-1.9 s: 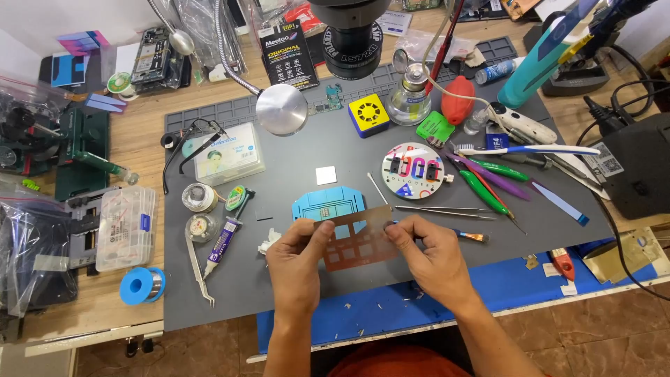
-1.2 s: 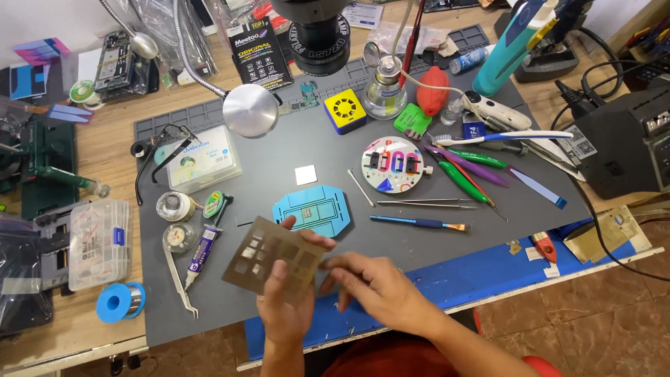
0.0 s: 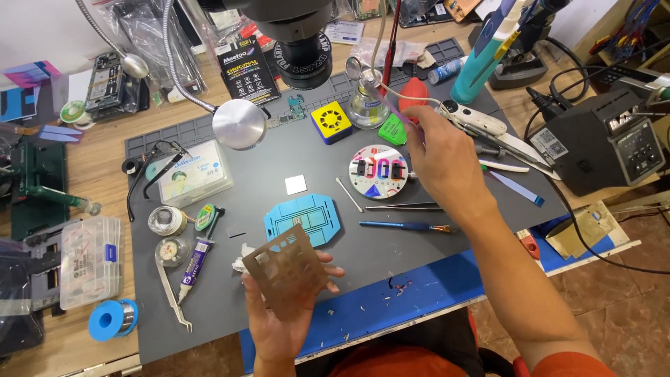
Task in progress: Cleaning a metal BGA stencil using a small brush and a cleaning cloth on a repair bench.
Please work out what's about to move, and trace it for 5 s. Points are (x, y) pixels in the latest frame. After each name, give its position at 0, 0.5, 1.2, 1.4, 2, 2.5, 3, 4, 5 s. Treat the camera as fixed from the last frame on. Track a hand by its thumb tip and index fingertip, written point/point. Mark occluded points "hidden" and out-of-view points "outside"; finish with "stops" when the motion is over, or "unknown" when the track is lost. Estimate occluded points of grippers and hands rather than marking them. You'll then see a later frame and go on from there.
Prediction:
metal BGA stencil: (286, 272) (291, 272) (336, 317) (345, 329) (315, 366) (362, 369) (365, 367) (362, 358) (360, 345)
purple toothbrush: (403, 118) (402, 94) (405, 267) (418, 298) (442, 343) outside (410, 350) (403, 353) (387, 345)
blue-lined drawer: (424, 290) (424, 290) (424, 290) (424, 290) (437, 299) (441, 330) stops
left hand: (245, 272)/(301, 235) (253, 270)/(307, 236) (300, 300)/(345, 274) (330, 315)/(352, 286) (283, 355)/(317, 319) (333, 344)/(370, 322) (335, 343)/(371, 323) (339, 339)/(357, 348) (330, 337)/(351, 330)
right hand: (408, 131)/(407, 117) (404, 106)/(405, 105) (427, 277)/(417, 261) (431, 300)/(419, 289) (434, 349)/(451, 346) (422, 371)/(417, 355) (413, 345)/(418, 335) (409, 351)/(410, 337) (396, 343)/(399, 332)

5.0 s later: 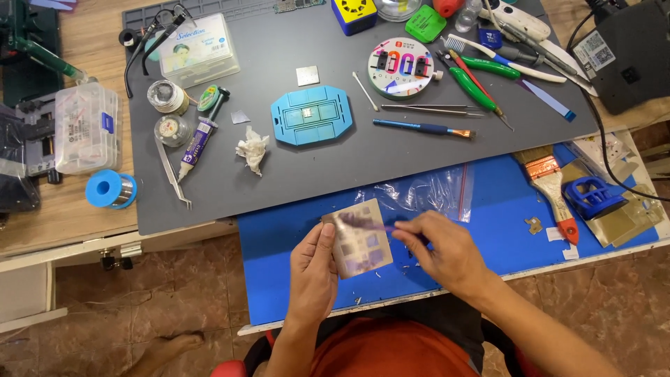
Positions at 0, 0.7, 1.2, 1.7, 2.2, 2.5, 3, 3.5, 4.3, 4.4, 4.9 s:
metal BGA stencil: (358, 239) (341, 230) (335, 233) (336, 228) (342, 228) (341, 229) (352, 231) (365, 234) (348, 239) (350, 239) (340, 227)
purple toothbrush: (389, 227) (447, 108) outside outside (387, 236) (392, 217) (388, 222) (390, 236) (404, 225) (395, 246) (384, 248)
left hand: (329, 228)/(350, 225) (310, 225)/(318, 218) (305, 229)/(310, 214) (308, 224)/(317, 209) (319, 223)/(330, 208) (318, 226)/(331, 208) (333, 238)/(341, 210) (353, 244)/(360, 210) (329, 248)/(344, 214) (334, 245)/(345, 209) (321, 238)/(328, 198)
right hand: (396, 239)/(400, 231) (456, 136)/(457, 114) outside outside (402, 243)/(392, 229) (405, 232)/(399, 214) (396, 237)/(395, 219) (403, 251)/(405, 240) (416, 243)/(420, 228) (411, 260)/(412, 249) (400, 260)/(408, 256)

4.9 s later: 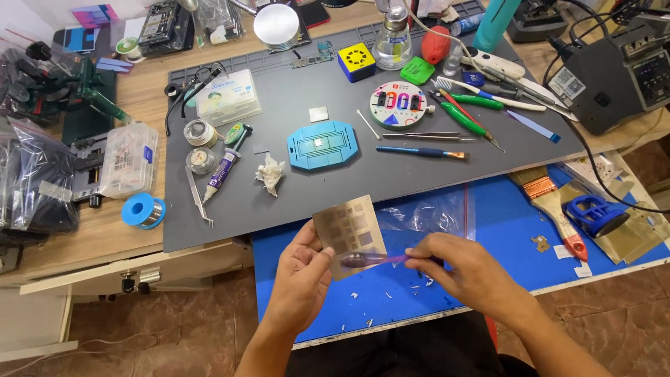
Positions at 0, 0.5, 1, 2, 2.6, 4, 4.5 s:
metal BGA stencil: (350, 237) (348, 231) (361, 237) (366, 250) (360, 245) (350, 240) (344, 229)
purple toothbrush: (393, 259) (393, 251) (394, 237) (395, 238) (395, 238) (397, 253) (388, 253)
left hand: (332, 247)/(338, 211) (329, 241)/(333, 210) (338, 264)/(348, 284) (346, 269)/(368, 224) (345, 254)/(356, 222) (333, 252)/(344, 214) (331, 248)/(336, 211)
right hand: (408, 269)/(416, 266) (409, 260)/(408, 251) (409, 249)/(412, 241) (412, 252)/(412, 239) (413, 252)/(413, 242) (414, 262)/(416, 255) (403, 263)/(405, 256)

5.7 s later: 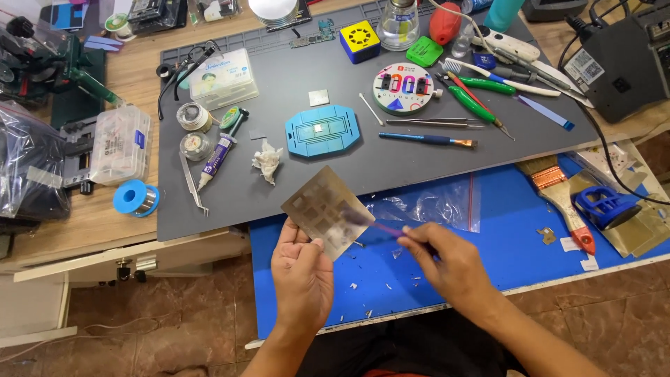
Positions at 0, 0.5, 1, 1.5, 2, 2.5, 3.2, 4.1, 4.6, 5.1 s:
metal BGA stencil: (328, 213) (374, 232) (374, 237) (351, 221) (342, 220) (340, 221) (353, 236) (360, 246) (358, 247) (354, 243)
purple toothbrush: (390, 230) (420, 209) (419, 253) (439, 2) (429, 3) (415, 140) (395, 250) (388, 239) (393, 228) (396, 221)
left hand: (320, 239)/(307, 202) (355, 255)/(368, 220) (353, 236)/(345, 207) (326, 226)/(324, 202) (323, 226)/(318, 199) (314, 219)/(326, 197) (328, 226)/(345, 208) (343, 248)/(360, 218) (342, 251)/(356, 218) (339, 247)/(351, 213)
right hand: (402, 247)/(404, 238) (422, 233)/(414, 201) (407, 265)/(398, 258) (450, 24)/(442, 7) (450, 24)/(433, 13) (434, 154)/(425, 138) (415, 258)/(404, 244) (406, 250)/(401, 234) (411, 243)/(407, 227) (412, 236)/(412, 223)

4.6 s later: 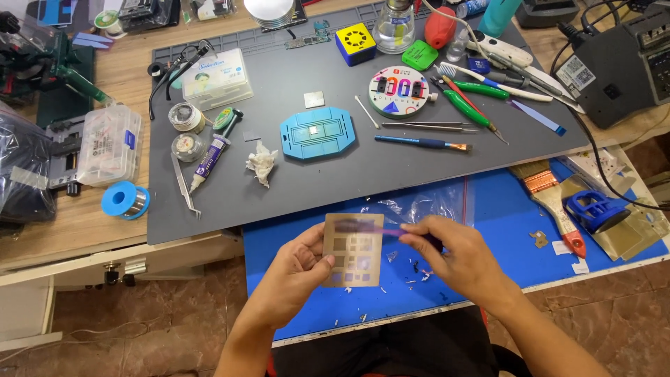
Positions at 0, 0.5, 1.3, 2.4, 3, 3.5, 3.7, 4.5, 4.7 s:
metal BGA stencil: (353, 250) (349, 247) (343, 247) (339, 242) (326, 217) (322, 219) (323, 219) (309, 217) (311, 217)
purple toothbrush: (387, 231) (391, 224) (387, 246) (396, 234) (372, 255) (382, 232) (378, 241) (377, 237) (367, 250)
left hand: (337, 255)/(350, 221) (333, 252)/(346, 216) (325, 249)/(338, 220) (319, 245)/(330, 212) (313, 236)/(310, 204) (312, 242)/(301, 206) (311, 241)/(298, 206) (300, 241)/(284, 208) (302, 242)/(285, 208)
right hand: (406, 246)/(402, 230) (407, 239)/(407, 226) (405, 256)/(400, 249) (413, 246)/(408, 233) (386, 267)/(386, 254) (398, 249)/(396, 237) (392, 256)/(391, 244) (390, 258)/(390, 248) (383, 266)/(383, 256)

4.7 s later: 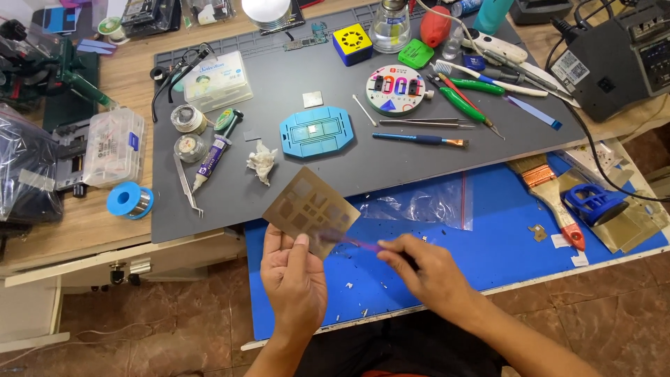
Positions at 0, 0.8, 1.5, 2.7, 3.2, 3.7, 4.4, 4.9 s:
metal BGA stencil: (311, 213) (328, 217) (354, 245) (351, 252) (353, 253) (342, 247) (338, 239) (318, 215)
purple toothbrush: (366, 245) (376, 232) (392, 223) (387, 239) (391, 227) (396, 225) (396, 225) (383, 233)
left hand: (303, 237)/(285, 204) (308, 233)/(309, 202) (336, 259)/(351, 218) (333, 260)/(353, 227) (334, 260)/(354, 226) (323, 256)/(339, 219) (321, 249)/(330, 214) (310, 237)/(303, 205)
right hand: (383, 260)/(382, 250) (391, 250)/(390, 234) (407, 240)/(408, 222) (408, 250)/(405, 239) (410, 241)/(409, 229) (416, 239)/(415, 231) (413, 239)/(412, 231) (399, 248)/(399, 235)

